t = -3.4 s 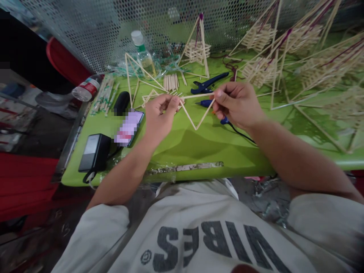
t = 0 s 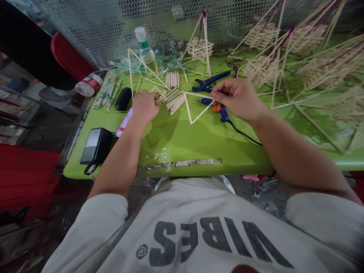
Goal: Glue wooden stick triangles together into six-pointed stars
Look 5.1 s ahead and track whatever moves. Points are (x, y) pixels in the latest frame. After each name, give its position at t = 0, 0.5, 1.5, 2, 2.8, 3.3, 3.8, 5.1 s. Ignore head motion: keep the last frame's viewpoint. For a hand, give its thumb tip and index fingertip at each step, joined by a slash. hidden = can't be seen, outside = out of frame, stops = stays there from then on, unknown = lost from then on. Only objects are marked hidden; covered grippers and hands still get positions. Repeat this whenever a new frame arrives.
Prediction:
small wooden stick triangle: (197, 105) (210, 79) (201, 121) (196, 126) stops
six-pointed wooden stick star: (160, 96) (172, 79) (196, 126) stops
left hand: (164, 102)/(157, 102) (168, 99)/(169, 98) (194, 140)/(190, 120) (186, 136)/(187, 129) (185, 132)/(185, 125) stops
right hand: (204, 94)/(212, 98) (219, 75)/(227, 78) (208, 115)/(212, 113) (210, 129)/(208, 126) (207, 131)/(208, 130) (207, 130)/(207, 129) (207, 129)/(207, 129) (209, 127)/(203, 127)

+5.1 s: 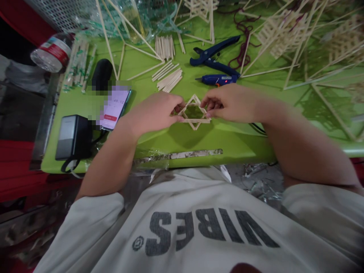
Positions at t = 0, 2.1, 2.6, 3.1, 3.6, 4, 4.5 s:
small wooden stick triangle: (194, 113) (194, 112) (193, 111) (195, 116) (194, 113) (194, 113) (193, 124)
six-pointed wooden stick star: (194, 113) (194, 113) (194, 111) (196, 115) (195, 112) (195, 112) (194, 123)
blue hot glue gun: (218, 80) outside (248, 46) (239, 73) (242, 72) (248, 73) (243, 81)
left hand: (179, 118)/(180, 113) (183, 120)/(192, 96) (183, 123)/(185, 106) (182, 128)/(184, 115) (174, 83)/(172, 92) (181, 100)/(180, 73) (184, 133)/(181, 114)
right hand: (209, 113)/(202, 112) (267, 29)/(296, 27) (230, 74)/(238, 85) (221, 98)/(224, 97) (218, 90)/(224, 90) (220, 93)/(224, 95) (227, 95)/(221, 107)

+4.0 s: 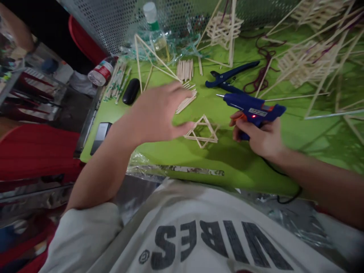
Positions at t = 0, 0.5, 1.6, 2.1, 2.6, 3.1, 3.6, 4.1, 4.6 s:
blue hot glue gun: (253, 109) (254, 117) (245, 121) (246, 125) (244, 128) (254, 121) (247, 123) (246, 127) (254, 124)
left hand: (190, 121)/(193, 98) (192, 147)/(192, 128) (190, 141)/(195, 133) (190, 137)/(197, 131) (190, 135)/(198, 129) (193, 145)/(195, 128) (194, 139)/(194, 134) (192, 140)/(194, 136) (189, 146)/(193, 128)
right hand: (228, 119)/(233, 119) (236, 120)/(232, 128) (226, 126)/(226, 129) (226, 132)/(226, 132) (223, 135)/(223, 137) (232, 128)/(232, 134) (227, 135)/(222, 129) (226, 140)/(222, 134) (234, 139)/(231, 136)

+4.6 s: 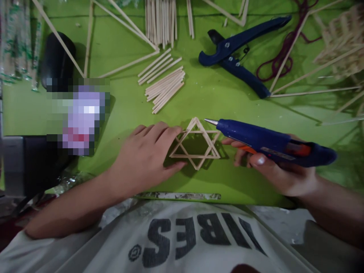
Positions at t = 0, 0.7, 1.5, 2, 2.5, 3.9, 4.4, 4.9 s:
small wooden stick triangle: (195, 144) (196, 145) (196, 144) (195, 145) (194, 144) (198, 144) (198, 135) (196, 143)
blue hot glue gun: (272, 146) (254, 145) (269, 139) (256, 143) (256, 144) (272, 134) (266, 135) (260, 142)
left hand: (175, 156)/(179, 133) (179, 151)/(182, 144) (176, 155)/(181, 137) (177, 151)/(180, 140) (178, 152)/(182, 140) (179, 151)/(175, 161) (175, 145)/(173, 153) (171, 146)/(166, 155)
right hand: (239, 163)/(233, 155) (229, 167)/(227, 163) (241, 157)/(231, 148) (232, 162)/(224, 149) (232, 167)/(223, 156) (245, 150)/(236, 138) (239, 151)/(232, 142) (234, 159)/(224, 146)

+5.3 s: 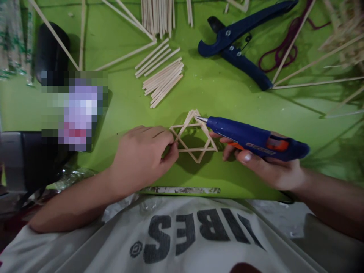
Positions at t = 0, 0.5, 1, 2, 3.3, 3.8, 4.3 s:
blue hot glue gun: (255, 138) (252, 138) (278, 131) (258, 136) (247, 137) stops
left hand: (169, 141)/(167, 151) (170, 142)/(170, 150) (163, 141)/(162, 147) (174, 148)/(165, 146) (171, 146)/(178, 127) stops
right hand: (228, 161)/(222, 143) (225, 159)/(219, 143) (244, 147)/(231, 138) (232, 155)/(223, 145) (229, 158)/(230, 153) (226, 156)/(232, 153) (229, 148)/(230, 150)

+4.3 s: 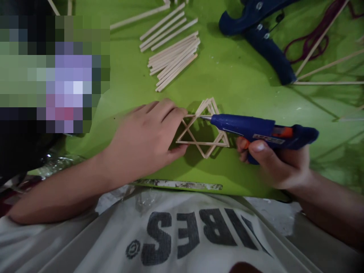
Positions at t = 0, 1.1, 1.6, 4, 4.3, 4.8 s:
small wooden stick triangle: (205, 130) (206, 130) (206, 130) (196, 130) stops
six-pointed wooden stick star: (206, 128) (206, 128) (206, 128) (198, 128) stops
blue hot glue gun: (262, 132) (263, 132) (263, 132) (298, 123) (291, 118) (288, 115)
left hand: (177, 137)/(185, 119) (178, 136)/(184, 120) (178, 135)/(185, 119) (167, 135)/(181, 117) (165, 133)/(179, 117) (175, 137)/(179, 121)
right hand: (239, 145)/(238, 146) (237, 142)/(241, 151) (237, 143)/(243, 152) (283, 138)/(270, 132) (274, 131)/(259, 134) (276, 128)/(263, 136)

